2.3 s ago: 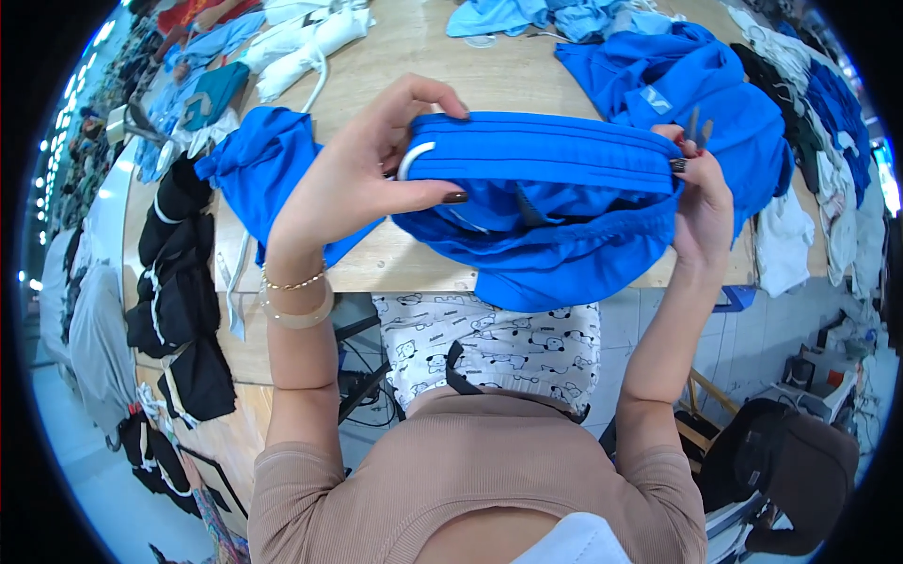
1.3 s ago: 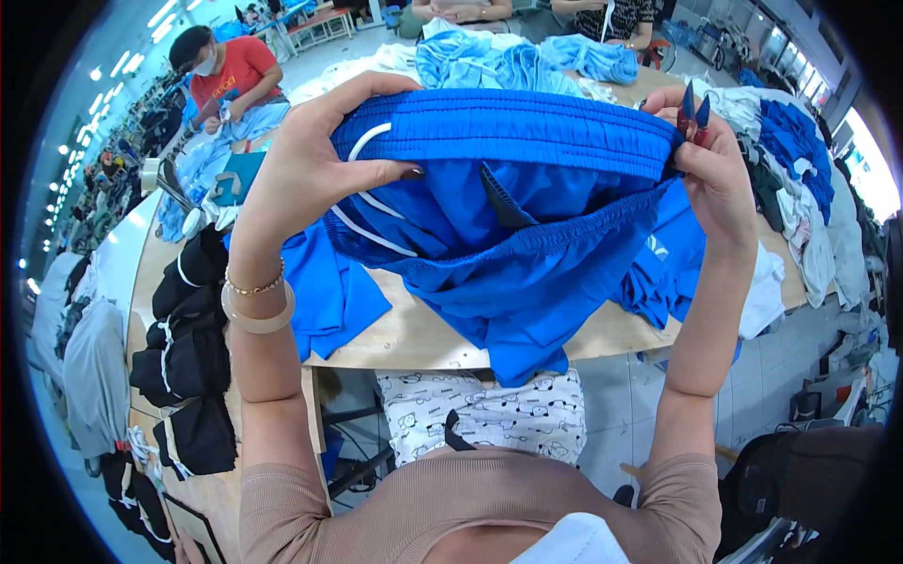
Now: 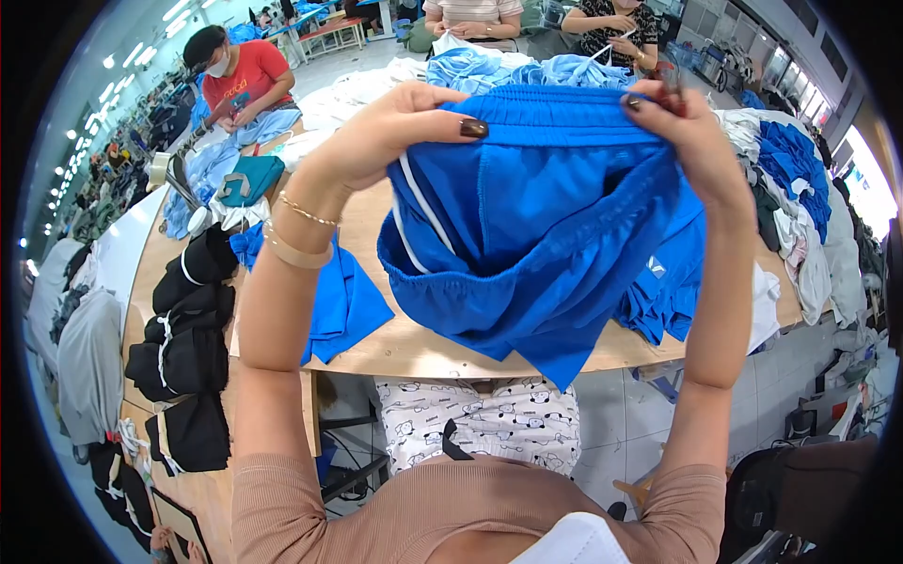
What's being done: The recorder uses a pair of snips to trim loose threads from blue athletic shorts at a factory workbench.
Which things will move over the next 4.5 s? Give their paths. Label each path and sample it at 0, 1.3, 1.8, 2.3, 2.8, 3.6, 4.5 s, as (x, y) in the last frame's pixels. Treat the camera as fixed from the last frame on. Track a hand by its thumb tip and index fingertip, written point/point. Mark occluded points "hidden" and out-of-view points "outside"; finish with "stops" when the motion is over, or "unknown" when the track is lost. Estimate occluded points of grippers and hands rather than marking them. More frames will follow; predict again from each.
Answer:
blue athletic shorts with white drawstring: (533, 226) (509, 267) (491, 271) (497, 268) (494, 292) (486, 322) (470, 319)
red-handled metal thread snips: (672, 87) (634, 161) (604, 167) (573, 173) (559, 225) (543, 243) (528, 246)
left hand: (474, 135)/(500, 131) (477, 228)/(480, 227) (421, 194)/(445, 188) (475, 217)/(499, 175) (464, 227)/(473, 228) (418, 289)/(427, 289) (409, 279)/(418, 281)
right hand: (625, 110)/(616, 103) (599, 160)/(589, 165) (586, 205)/(583, 205) (545, 177)/(538, 164) (552, 242)/(534, 223) (540, 248)/(544, 242) (489, 302)/(489, 273)

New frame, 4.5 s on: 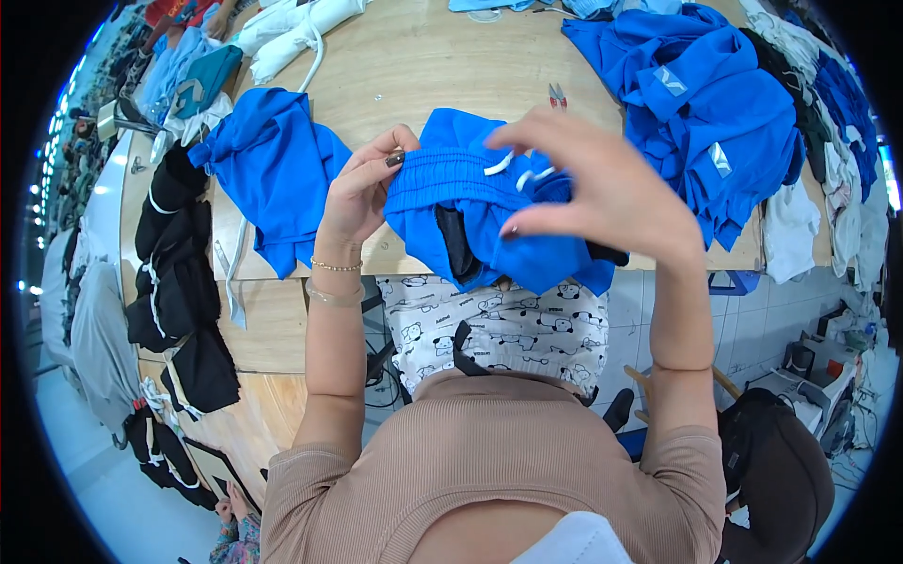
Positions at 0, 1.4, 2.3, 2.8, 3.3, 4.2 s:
blue athletic shorts with white drawstring: (487, 209) (496, 223) (491, 222) (512, 214) (600, 186) (543, 222)
translucent white tying strip: hidden hidden hidden (702, 250) (646, 208) (586, 138)
left hand: (395, 159)/(410, 158) (454, 207)/(468, 203) (426, 142)/(436, 136) (480, 144)/(491, 136) (602, 179)/(611, 179) (571, 172)/(582, 171)
right hand: (517, 193)/(517, 148) (560, 87)/(502, 42) (755, 234)/(754, 230) (706, 248)/(705, 246) (650, 112)/(645, 126) (639, 96)/(617, 101)

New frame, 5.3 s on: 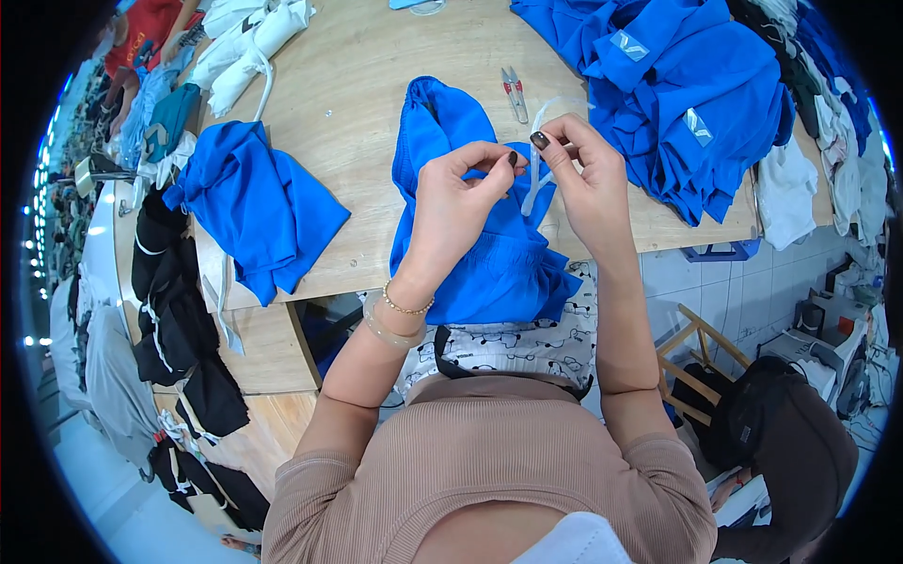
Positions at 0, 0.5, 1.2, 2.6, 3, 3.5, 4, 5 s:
translucent white tying strip: (536, 166) (535, 174) (529, 159) (540, 149) (529, 178) (538, 196) (559, 188) (595, 189)
left hand: (513, 163)/(520, 159) (518, 167)/(524, 164) (514, 161)/(523, 163) (521, 176)/(519, 161) (506, 173)/(515, 169) (521, 178)/(524, 175) (523, 182)/(524, 177) (585, 190)/(599, 187)
right hand: (542, 143)/(544, 147) (546, 143)/(549, 148) (539, 160)/(533, 152) (544, 167)/(541, 159) (546, 180)/(535, 174) (554, 186)/(544, 181) (549, 189)/(548, 181) (798, 409)/(799, 406)

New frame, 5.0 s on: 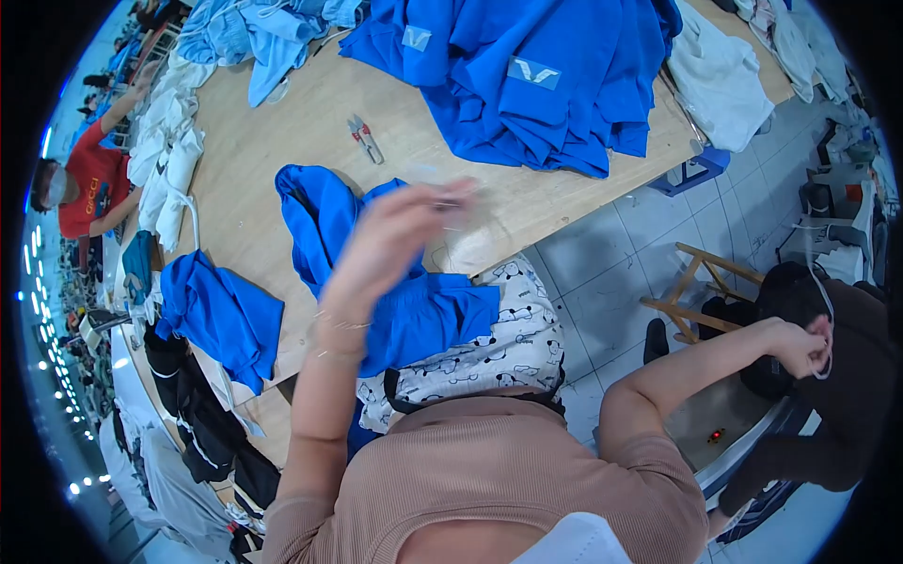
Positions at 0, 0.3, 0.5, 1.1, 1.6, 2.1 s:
translucent white tying strip: (449, 200) (595, 122) (582, 59) (562, 157) (440, 222) (399, 221)
translucent white tying strip: (824, 303) (676, 179) hidden hidden hidden hidden
left hand: (436, 208)/(455, 195) (576, 117)/(582, 111) (573, 60)/(575, 56) (539, 144)/(545, 144) (413, 213)/(421, 206) (363, 231)/(367, 219)
right hand: (823, 324)/(823, 320) (680, 185)/(683, 174) (559, 149)/(562, 136) (587, 227)/(577, 199) (429, 195)/(446, 112) (401, 215)/(380, 159)

